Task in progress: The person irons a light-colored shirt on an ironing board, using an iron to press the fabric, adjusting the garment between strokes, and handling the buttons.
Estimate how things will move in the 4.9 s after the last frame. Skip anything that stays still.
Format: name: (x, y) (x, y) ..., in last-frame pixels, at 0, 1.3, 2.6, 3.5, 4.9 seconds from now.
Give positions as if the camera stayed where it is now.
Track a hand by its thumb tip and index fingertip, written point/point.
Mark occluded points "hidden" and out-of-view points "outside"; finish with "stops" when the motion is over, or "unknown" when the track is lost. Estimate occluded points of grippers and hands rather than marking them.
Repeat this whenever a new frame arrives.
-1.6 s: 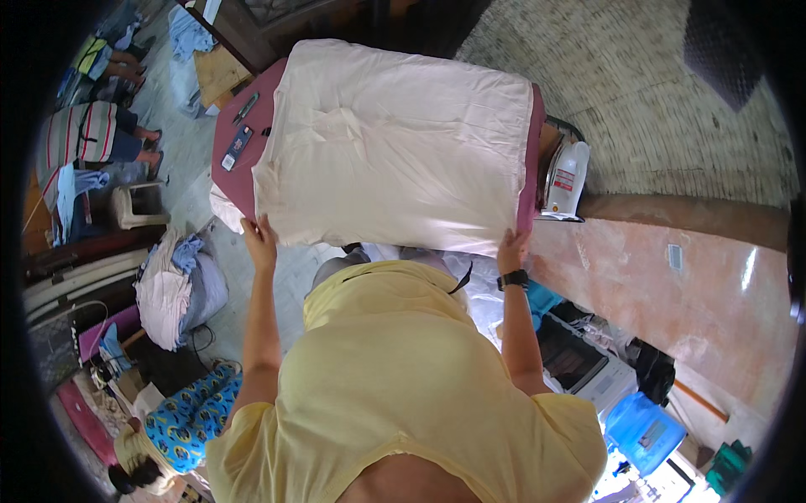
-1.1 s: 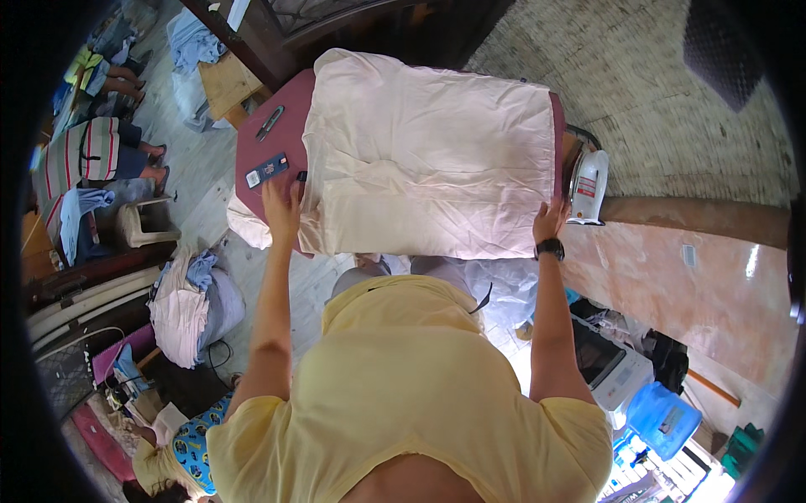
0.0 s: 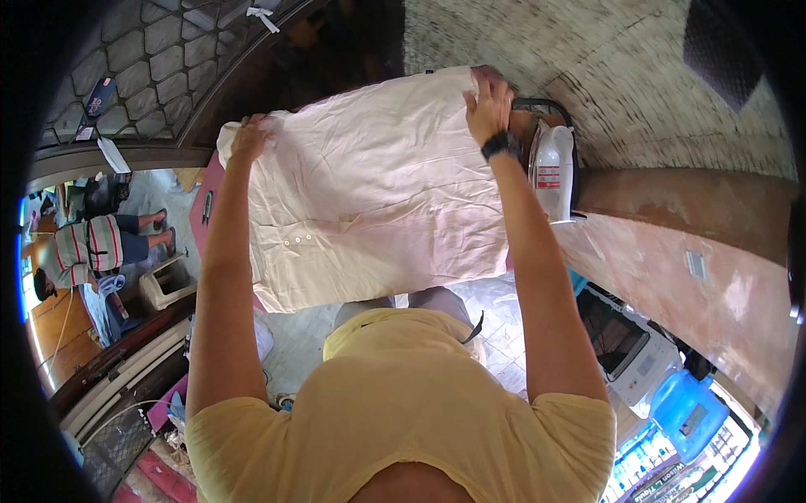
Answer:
cream buttoned shirt: (375, 191) (392, 195) (364, 192) (324, 207) (317, 211)
small dark thread snips: (206, 207) (206, 207) (206, 207) (206, 207) (316, 200)
left hand: (263, 132)/(260, 116) (468, 136)/(481, 135) (298, 227)/(287, 216) (239, 270)/(230, 265) (300, 242)/(295, 236)
right hand: (466, 94)/(474, 73) (490, 241)/(501, 231) (476, 183)/(493, 161) (370, 193)/(364, 184) (320, 206)/(325, 196)

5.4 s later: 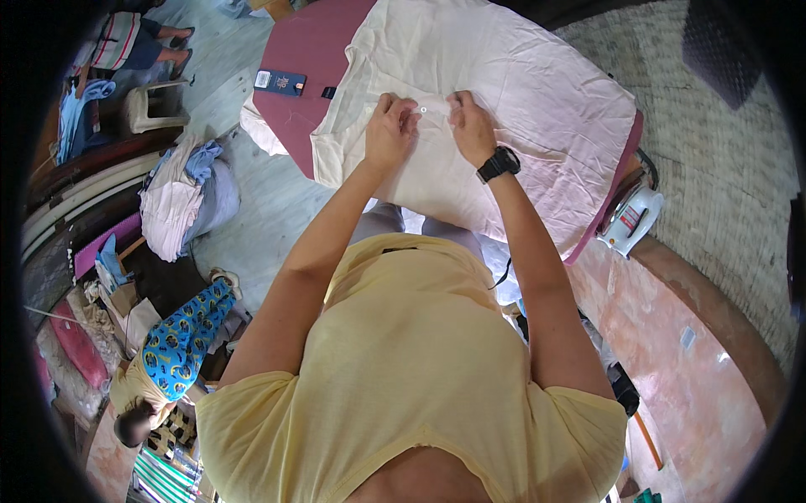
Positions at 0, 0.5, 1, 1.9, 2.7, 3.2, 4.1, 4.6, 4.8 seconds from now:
cream buttoned shirt: (485, 119) (487, 121) (477, 113) (469, 119) (472, 123) (468, 118) (472, 107) stops
small dark thread snips: (458, 103) (430, 113) (450, 109) (420, 103) (428, 105) (433, 106) (412, 104) (410, 104) (434, 100)
left hand: (412, 117)/(413, 108) (403, 113)/(411, 104) (346, 107)/(347, 107) (389, 112)/(390, 97) (401, 112)/(397, 110) (412, 110)/(399, 105) (394, 105)/(400, 100) (397, 103)/(400, 100) (382, 139)/(383, 134)
right hand: (448, 107)/(452, 98) (427, 116)/(431, 107) (438, 109)/(449, 101) (412, 112)/(416, 99) (423, 108)/(429, 97) (425, 109)/(433, 97) (415, 108)/(416, 101) (410, 107)/(413, 102) (425, 101)/(433, 94)

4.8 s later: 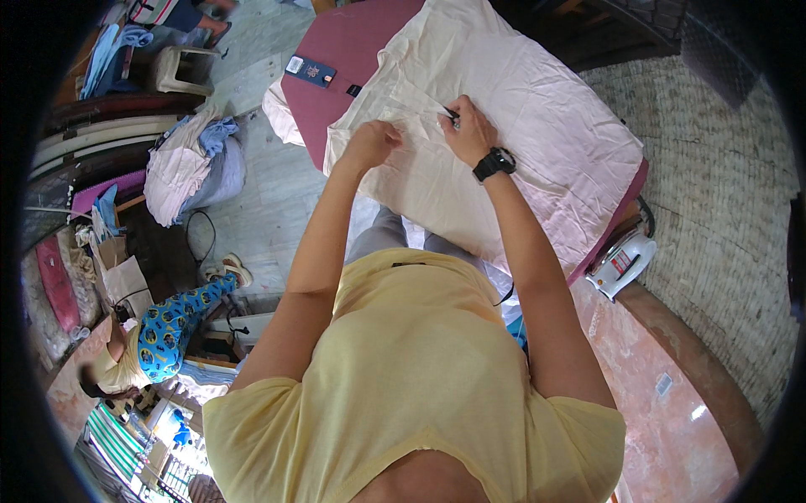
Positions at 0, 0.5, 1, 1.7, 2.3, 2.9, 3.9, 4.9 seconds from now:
cream buttoned shirt: (489, 132) (488, 132) (486, 134) (484, 131) (479, 135) (476, 133) (478, 133) (459, 118)
small dark thread snips: (452, 116) (435, 107) (439, 106) (423, 114) (488, 113) (399, 112) hidden outside
left hand: (395, 145)/(397, 140) (413, 117)/(415, 110) (410, 110)/(412, 114) (413, 108)/(415, 112) (334, 175)/(334, 166) (386, 125)/(378, 116) (383, 115)/(375, 106) (300, 104)/(299, 106)
right hand: (443, 116)/(452, 111) (430, 112)/(434, 102) (432, 109)/(442, 98) (427, 116)/(432, 112) (473, 112)/(487, 104) (396, 115)/(399, 111) (415, 103)/(435, 92) (394, 12)/(395, 9)

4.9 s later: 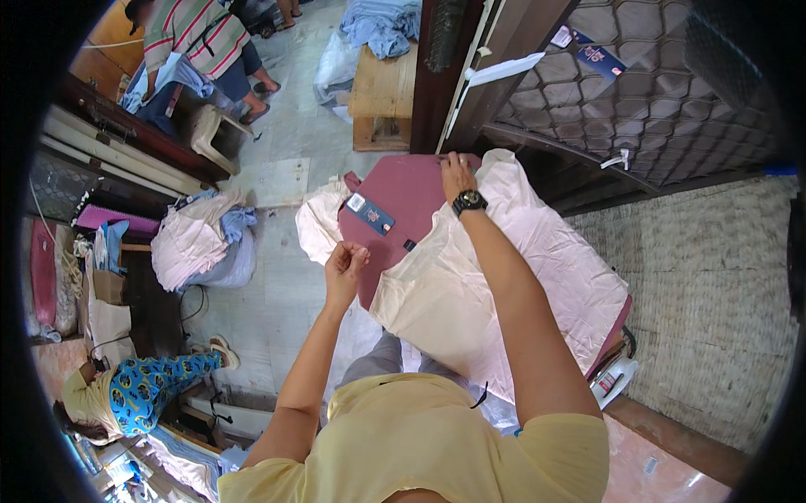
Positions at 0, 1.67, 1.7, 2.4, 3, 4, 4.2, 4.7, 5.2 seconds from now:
cream buttoned shirt: (497, 279) (497, 279) (497, 279) (505, 294) (511, 297) stops
left hand: (364, 248)/(363, 249) (408, 175)/(390, 160) (403, 180)/(385, 166) (426, 239)/(425, 227) (450, 183)/(440, 175) (489, 193)/(494, 178) (491, 205)/(497, 184) (467, 169)/(464, 156) (465, 160)/(468, 154)
right hand: (445, 168)/(445, 164) (488, 57)/(495, 59) (489, 56)/(496, 57) (545, 260)/(561, 255) (597, 314)/(609, 312) (604, 290)/(609, 294) (606, 293)/(613, 297) (608, 288)/(613, 293) (620, 277)/(621, 280)

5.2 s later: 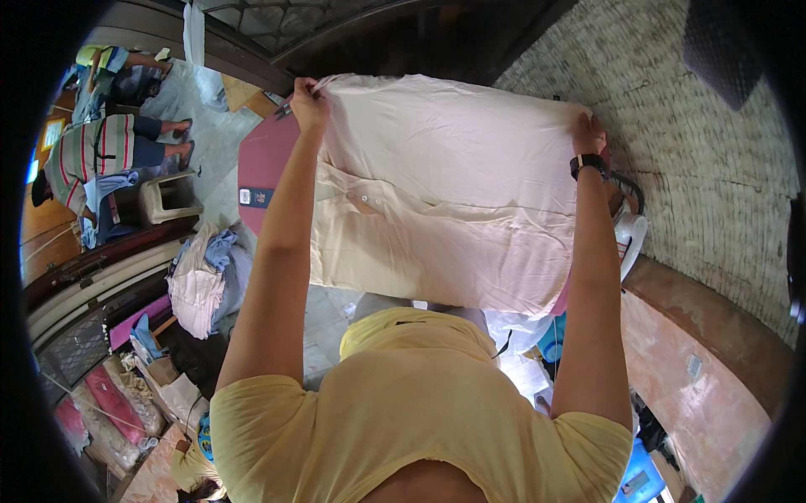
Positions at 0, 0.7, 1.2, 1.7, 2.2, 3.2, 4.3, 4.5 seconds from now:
cream buttoned shirt: (443, 195) (443, 199) (454, 190) (503, 227) (517, 231) (512, 237) (507, 229) (505, 226)
left hand: (315, 90)/(313, 83) (293, 163)/(282, 160) (492, 147)/(509, 137) (557, 216)/(569, 219) (557, 204)/(563, 211) (575, 185)/(576, 176) (559, 229)/(566, 228) (562, 227)/(569, 222)
right hand: (583, 113)/(589, 117) (572, 207)/(584, 204) (563, 228)/(570, 231) (553, 236)/(564, 237) (547, 263)/(560, 255) (505, 329)/(511, 327) (528, 304)/(539, 307) (531, 306)/(538, 312)

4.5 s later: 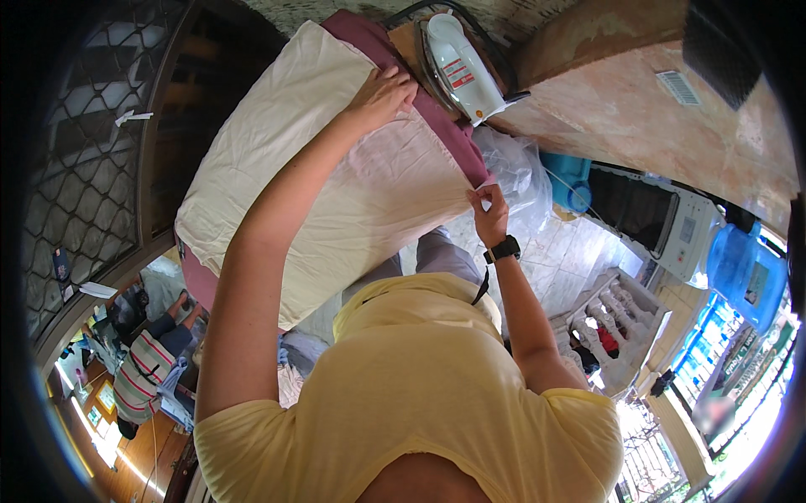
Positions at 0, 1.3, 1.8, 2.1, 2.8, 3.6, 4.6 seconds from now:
cream buttoned shirt: (325, 176) (319, 170) (305, 170) (306, 170) (303, 183) (301, 190) (309, 190)
white clothes iron: (462, 69) (488, 113) (456, 170) (456, 170) (427, 106) (391, 98) (394, 110)
left hand: (406, 109)/(404, 100) (404, 106)/(414, 109) (404, 105)/(418, 103) (405, 105)/(419, 101) (359, 193)/(361, 168) (362, 191)/(360, 169) (240, 244)/(237, 253)
right hand: (468, 194)/(480, 193) (470, 93)/(482, 84) (443, 160)/(469, 162) (444, 161)/(472, 164) (408, 118)/(424, 87) (401, 115)/(395, 84) (403, 126)/(396, 96)

